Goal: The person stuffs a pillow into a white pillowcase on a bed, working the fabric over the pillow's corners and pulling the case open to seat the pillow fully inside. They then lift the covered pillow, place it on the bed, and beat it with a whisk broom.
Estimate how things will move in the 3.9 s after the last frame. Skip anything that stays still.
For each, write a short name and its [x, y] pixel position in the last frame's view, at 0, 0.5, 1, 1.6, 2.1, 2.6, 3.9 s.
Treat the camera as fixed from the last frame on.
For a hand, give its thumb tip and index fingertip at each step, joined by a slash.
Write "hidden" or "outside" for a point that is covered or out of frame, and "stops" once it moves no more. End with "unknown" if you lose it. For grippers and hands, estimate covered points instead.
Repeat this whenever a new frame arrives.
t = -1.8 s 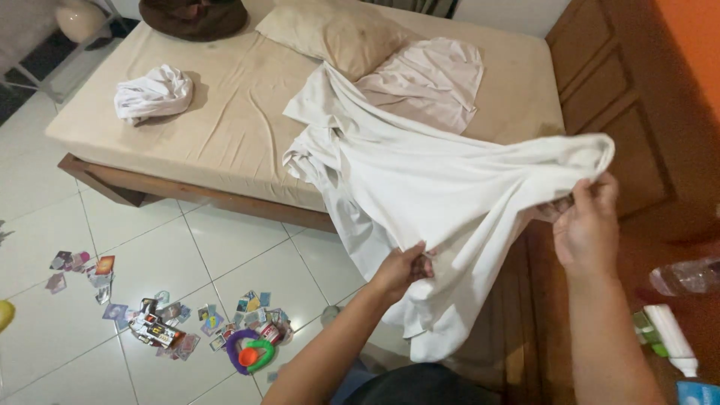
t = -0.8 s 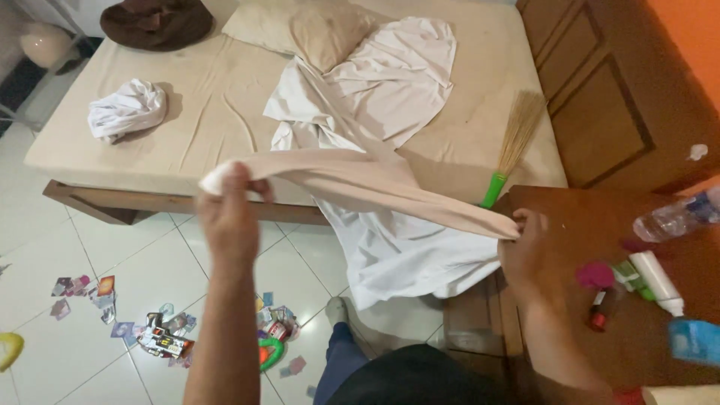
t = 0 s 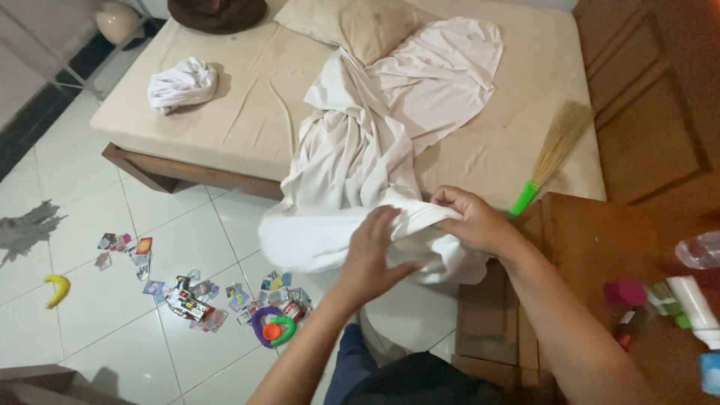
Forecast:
large white sheet: [366, 163] [376, 154] [373, 162] [369, 153] [357, 181] [340, 191] [343, 222]
left hand: [415, 260]/[394, 208] [401, 192]/[398, 198] [287, 202]/[300, 205] [404, 271]/[411, 256] [95, 251]/[109, 254] [83, 249]/[87, 246] [121, 346]/[123, 324]
right hand: [432, 222]/[430, 213] [435, 226]/[446, 219] [471, 238]/[470, 231] [411, 281]/[412, 264] [433, 247]/[428, 232] [451, 221]/[450, 193] [423, 252]/[415, 242]

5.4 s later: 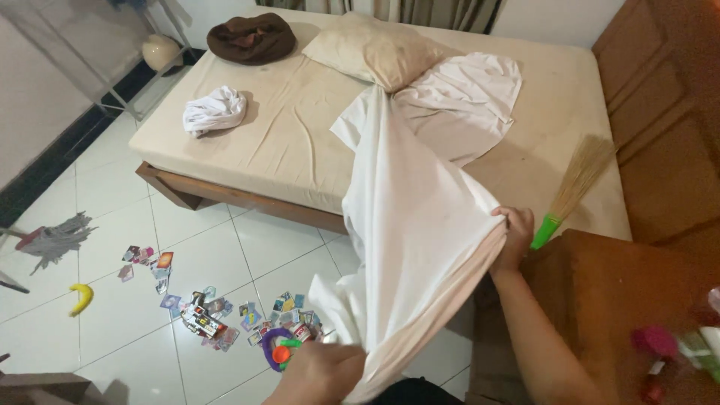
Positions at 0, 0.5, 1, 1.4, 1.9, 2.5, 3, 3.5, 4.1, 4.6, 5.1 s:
large white sheet: [411, 214] [384, 230] [418, 212] [415, 208] [325, 231] [348, 200] [315, 235] [331, 223] [348, 234] [351, 232] [341, 250]
left hand: [355, 385]/[355, 373] [135, 305]/[131, 299] [303, 273]/[283, 243] [402, 309]/[405, 299] [195, 293]/[198, 273] [318, 304]/[327, 269] [105, 308]/[119, 289] [286, 314]/[297, 293] [176, 352]/[192, 339] [344, 325]/[341, 270] [233, 316]/[240, 300]
right hand: [498, 217]/[494, 215] [610, 202]/[603, 195] [521, 270]/[513, 256] [446, 309]/[440, 287] [510, 240]/[511, 226] [351, 281]/[346, 254] [465, 227]/[465, 213] [316, 305]/[322, 291] [485, 237]/[479, 231] [360, 287]/[357, 288] [413, 295]/[411, 279]

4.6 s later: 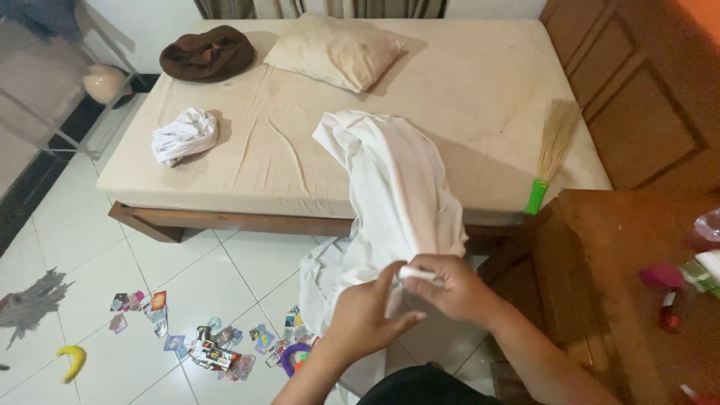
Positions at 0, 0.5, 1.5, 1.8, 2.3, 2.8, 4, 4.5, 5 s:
large white sheet: [394, 225] [382, 246] [345, 266] [303, 310] [280, 284] [365, 219] [537, 269] [400, 239] [419, 287]
left hand: [412, 315]/[392, 263] [314, 328]/[315, 310] [386, 332]/[384, 301] [244, 355]/[245, 335] [276, 223]/[275, 203] [334, 186]/[321, 144] [380, 299]/[404, 293] [418, 202]/[435, 208] [459, 190]/[498, 199]
right hand: [415, 275]/[410, 278] [447, 277]/[442, 262] [414, 304]/[391, 263] [362, 323]/[369, 326] [359, 309]/[340, 255] [538, 141]/[520, 112] unknown

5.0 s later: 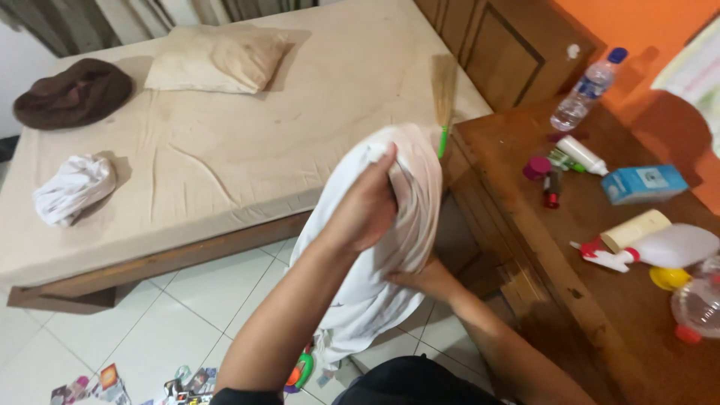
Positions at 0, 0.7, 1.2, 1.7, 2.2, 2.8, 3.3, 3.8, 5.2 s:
large white sheet: [377, 242] [486, 234] [569, 260] [577, 348] outside outside outside hidden hidden
left hand: [389, 147]/[426, 148] [440, 86]/[462, 84] [401, 255]/[410, 225] [437, 278]/[452, 270] [501, 391]/[521, 395] outside outside [388, 251]/[396, 227] [263, 129]/[262, 133]
right hand: [391, 279]/[393, 248] [488, 281]/[473, 280] [672, 272]/[677, 247] outside unknown

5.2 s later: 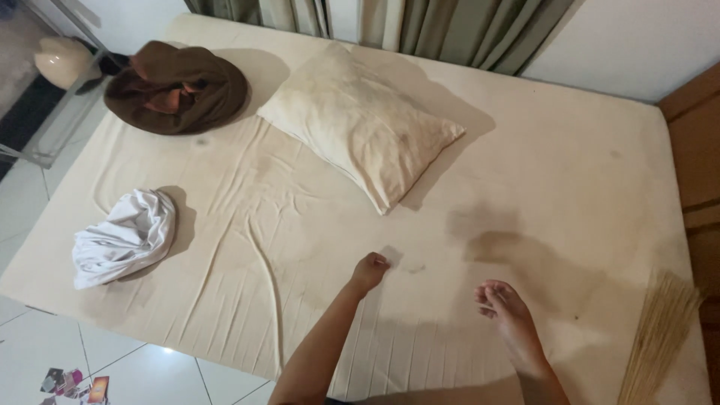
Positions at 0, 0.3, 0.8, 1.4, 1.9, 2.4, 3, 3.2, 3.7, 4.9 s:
beige pillow: [360, 124] [360, 124] [355, 132] [368, 151] [468, 277] [531, 300] [512, 273] [502, 273] [553, 250] [339, 228]
whisk broom with green handle: [658, 349] [658, 349] [658, 349] [658, 349] [658, 349] [658, 349] [639, 348] [629, 352] [624, 348] [452, 241]
left hand: [388, 265]/[384, 263] [386, 231]/[388, 234] [382, 226]/[385, 229] [411, 238]/[413, 240] [508, 361]/[509, 357] [478, 299]/[478, 289] [437, 285]/[407, 281] [430, 291]/[410, 306] [507, 231]/[494, 230] [261, 237]/[251, 241]
right hand: [492, 291]/[485, 287] [501, 290]/[493, 291] [500, 307]/[493, 308] [460, 259]/[437, 264] [538, 356]/[542, 343] [658, 339]/[669, 318] [608, 396]/[635, 398] outside [581, 383]/[608, 396] [452, 318]/[468, 289]

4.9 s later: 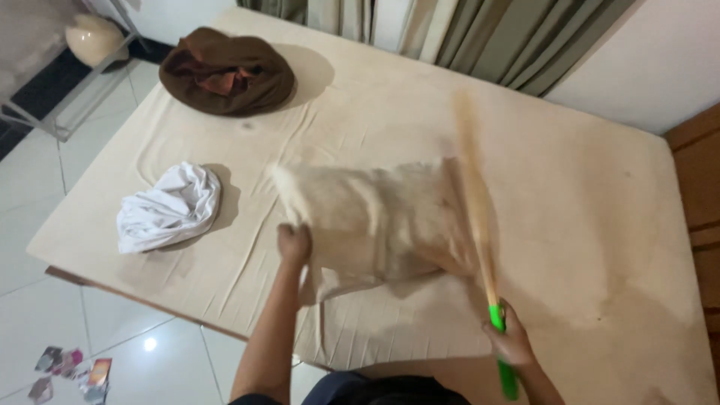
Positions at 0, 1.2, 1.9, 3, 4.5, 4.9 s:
beige pillow: [377, 225] [364, 224] [364, 224] [364, 224] [418, 251] [455, 287]
whisk broom with green handle: [486, 253] [462, 283] [497, 263] [459, 268] [527, 244] [624, 206]
left hand: [304, 221]/[292, 224] [294, 239]/[292, 243] [307, 207]/[305, 212] [305, 190]/[305, 196] [434, 281]/[428, 284] [358, 273]/[367, 288]
right hand: [486, 323]/[502, 298] [451, 311]/[452, 323] [467, 284]/[466, 298] [453, 300]/[453, 315] [488, 272]/[472, 271] [551, 239]/[555, 235]

